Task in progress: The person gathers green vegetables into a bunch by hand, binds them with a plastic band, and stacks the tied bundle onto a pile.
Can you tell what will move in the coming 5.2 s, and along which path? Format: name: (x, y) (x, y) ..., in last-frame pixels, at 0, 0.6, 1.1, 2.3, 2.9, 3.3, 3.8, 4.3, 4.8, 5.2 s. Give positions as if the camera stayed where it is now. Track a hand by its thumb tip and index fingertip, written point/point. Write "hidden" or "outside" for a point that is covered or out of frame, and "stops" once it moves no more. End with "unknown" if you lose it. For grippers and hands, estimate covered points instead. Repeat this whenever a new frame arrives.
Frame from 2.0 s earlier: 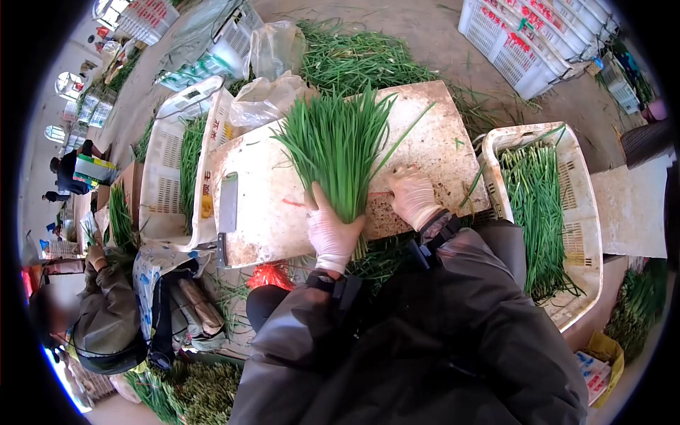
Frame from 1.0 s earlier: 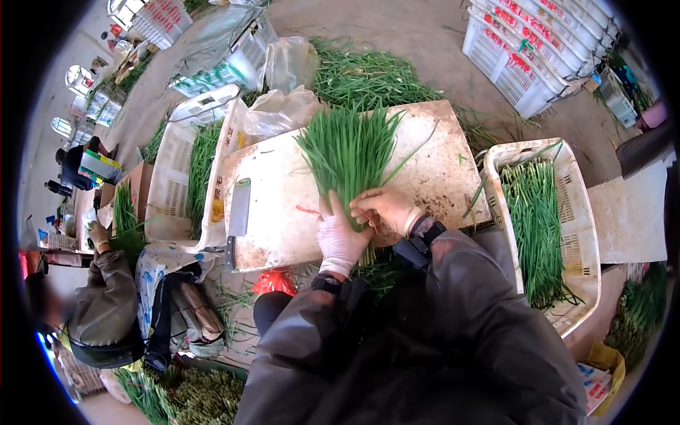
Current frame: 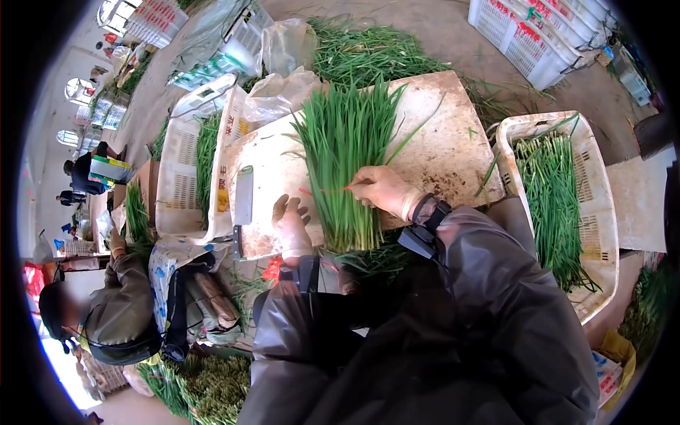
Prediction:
bunch of green garlic chives: (346, 161) (345, 162) (345, 161) (355, 157) (352, 152) (357, 151) (366, 159) stops
red plastic band: (331, 190) (333, 191) (334, 184) (356, 188) (366, 200) (366, 197) (361, 202) (360, 197) (362, 198) (367, 197)
left hand: (295, 199)/(288, 195) (303, 189)/(301, 193) (307, 185)/(311, 185) (367, 202)/(363, 196) (364, 212)/(358, 208) (366, 209)/(359, 207) (362, 206)/(352, 199) (361, 209)/(359, 189) (359, 205)/(358, 194) (364, 202)/(362, 195)
right hand: (351, 190)/(354, 192) (353, 191)/(355, 193) (351, 186)/(357, 185) (370, 199)/(372, 196) (370, 202)/(371, 196) (370, 199)/(374, 196) (376, 210)/(376, 201) (369, 205)/(372, 199) stops

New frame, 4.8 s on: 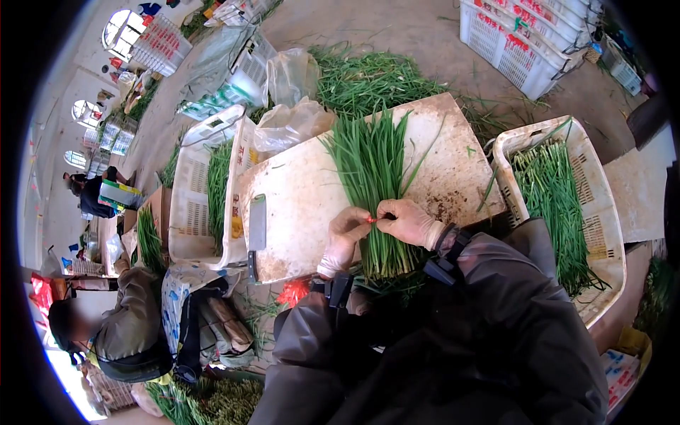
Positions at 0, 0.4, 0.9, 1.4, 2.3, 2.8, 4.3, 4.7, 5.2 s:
red plastic band: (371, 220) (375, 219) (375, 220) (379, 218) (387, 216) (393, 217) (383, 213) (387, 215) (388, 215)
left hand: (368, 227)/(366, 217) (373, 224)/(370, 218) (373, 221)/(370, 220) (380, 215)/(378, 215) (378, 227)/(382, 204) (375, 228)/(379, 216) (360, 224)/(358, 219) (378, 231)/(365, 217) (382, 231)/(368, 216)
right hand: (377, 224)/(380, 220) (379, 224)/(382, 219) (377, 224)/(379, 218) (382, 225)/(379, 213) (388, 213)/(387, 216) (409, 205)/(408, 211) (397, 213)/(401, 217) (402, 225)/(411, 215) (394, 277)/(404, 271)

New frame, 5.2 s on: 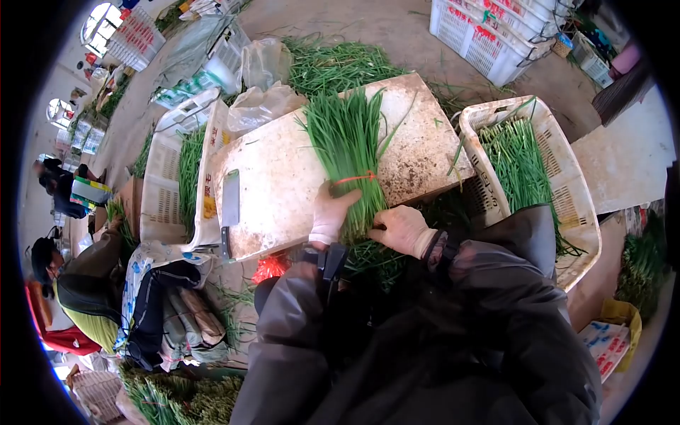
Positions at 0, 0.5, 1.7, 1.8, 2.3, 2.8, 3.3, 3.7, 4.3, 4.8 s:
bunch of green garlic chives: (350, 157) (346, 161) (346, 162) (346, 161) (349, 175) (324, 141) (335, 143) (335, 140) (332, 151) (327, 156)
red plastic band: (361, 177) (356, 179) (356, 177) (356, 177) (354, 195) (360, 195) (371, 204) stops
left hand: (355, 191)/(341, 180) (358, 191)/(340, 182) (329, 182)/(342, 184) (330, 182)/(341, 185) (339, 185)/(355, 191) (341, 197)/(329, 170) (362, 213)/(360, 190) (361, 218)/(361, 196) (361, 215)/(358, 198) (358, 214)/(356, 197)
right hand: (371, 233)/(380, 230) (377, 229)/(380, 233) (387, 194)/(395, 189) (381, 190)/(390, 186) (357, 196)/(363, 203) (341, 213)/(342, 166) (359, 214)/(362, 195) (365, 217)/(363, 178) (358, 210)/(353, 198) (358, 213)/(353, 196)

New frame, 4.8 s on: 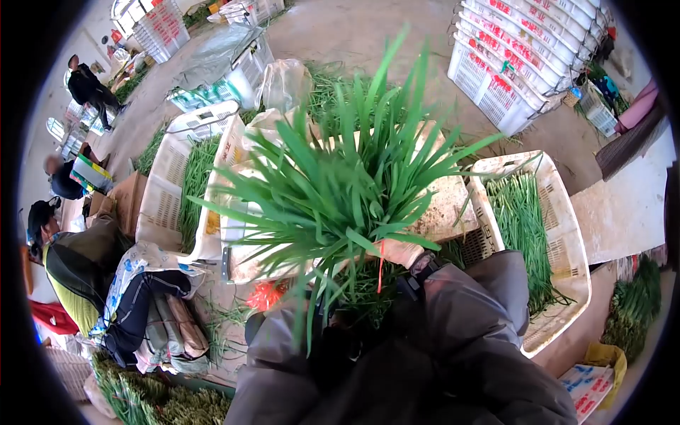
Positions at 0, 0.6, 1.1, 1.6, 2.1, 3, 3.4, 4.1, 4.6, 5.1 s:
bunch of green garlic chives: (342, 193) (343, 209) (340, 210) (318, 208) (319, 245) (323, 240) (320, 243) (320, 248) stops
red plastic band: (381, 251) (362, 227) (360, 225) (353, 219) (350, 229) (343, 248) (351, 219) (368, 292) (372, 282) (372, 282)
left hand: (366, 256)/(365, 238) (358, 241)/(359, 233) (354, 241)/(359, 236) (342, 244)/(338, 234) (352, 243)/(355, 214) (350, 231)/(355, 215) (360, 249)/(361, 214) (365, 256)/(370, 239) (365, 261)/(374, 244) (365, 262)/(375, 246)
right hand: (364, 253)/(360, 235) (366, 248)/(371, 221) (368, 209)/(370, 208) (349, 242)/(353, 240) (349, 285)/(357, 284) (341, 260)/(340, 270) (355, 231)/(356, 248) (349, 271)/(347, 256) (424, 224)/(419, 220) (404, 226)/(403, 215)

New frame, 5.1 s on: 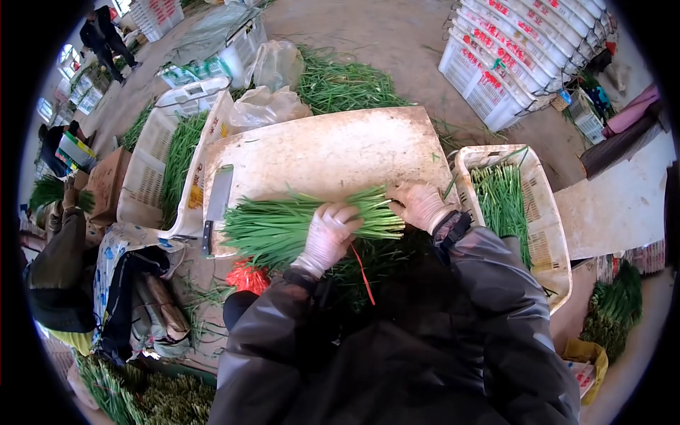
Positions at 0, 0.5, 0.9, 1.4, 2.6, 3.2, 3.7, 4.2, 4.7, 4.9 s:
red plastic band: (358, 258) (363, 259) (358, 261) (357, 261) (361, 260) (344, 230) (346, 234) (351, 267) (341, 213) (344, 234)
left hand: (351, 239)/(363, 222) (352, 240)/(364, 224) (351, 241)/(364, 226) (350, 237)/(364, 222) (356, 238)/(367, 207) (316, 213)/(320, 186) (320, 207)/(319, 205) (349, 212)/(347, 211) (373, 245)/(376, 240) (336, 214)/(337, 210)
right hand: (391, 205)/(390, 194) (391, 181)/(400, 177) (397, 183)/(407, 181) (399, 183)/(398, 176) (393, 197)/(401, 192) (370, 209)/(377, 197) (374, 215)/(382, 203) stops

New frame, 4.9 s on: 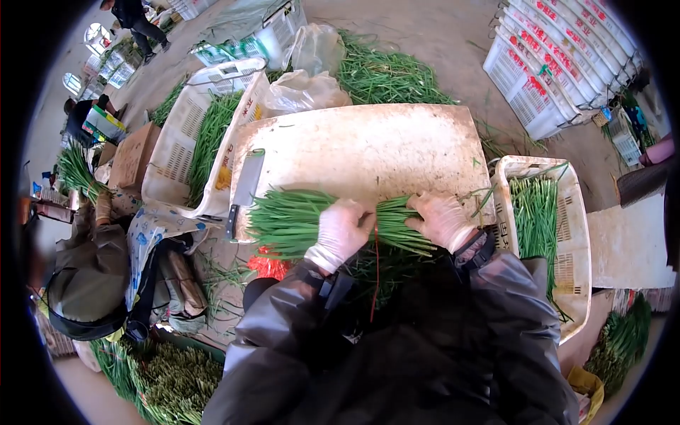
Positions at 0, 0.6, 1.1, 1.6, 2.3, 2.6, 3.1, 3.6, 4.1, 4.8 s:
red plastic band: (376, 238) (376, 234) (377, 233) (377, 235) (374, 239) (374, 239) (376, 253) (377, 259) (376, 269) (376, 242)
left hand: (370, 217)/(371, 214) (297, 213)/(290, 202) (295, 197)/(292, 199) (302, 189)/(299, 182) (299, 183)/(291, 169) (276, 188)/(264, 175) (308, 247)/(307, 239) (307, 248)/(306, 241) (309, 258)/(304, 250) (322, 231)/(327, 202)
right hand: (409, 223)/(414, 207) (408, 223)/(416, 207) (409, 221)/(416, 208) (387, 211)/(391, 198) (351, 180)/(351, 184) (420, 135)/(427, 129) (363, 236)/(365, 230) (360, 243)/(363, 234) (351, 243)/(356, 237) (441, 178)/(453, 159)

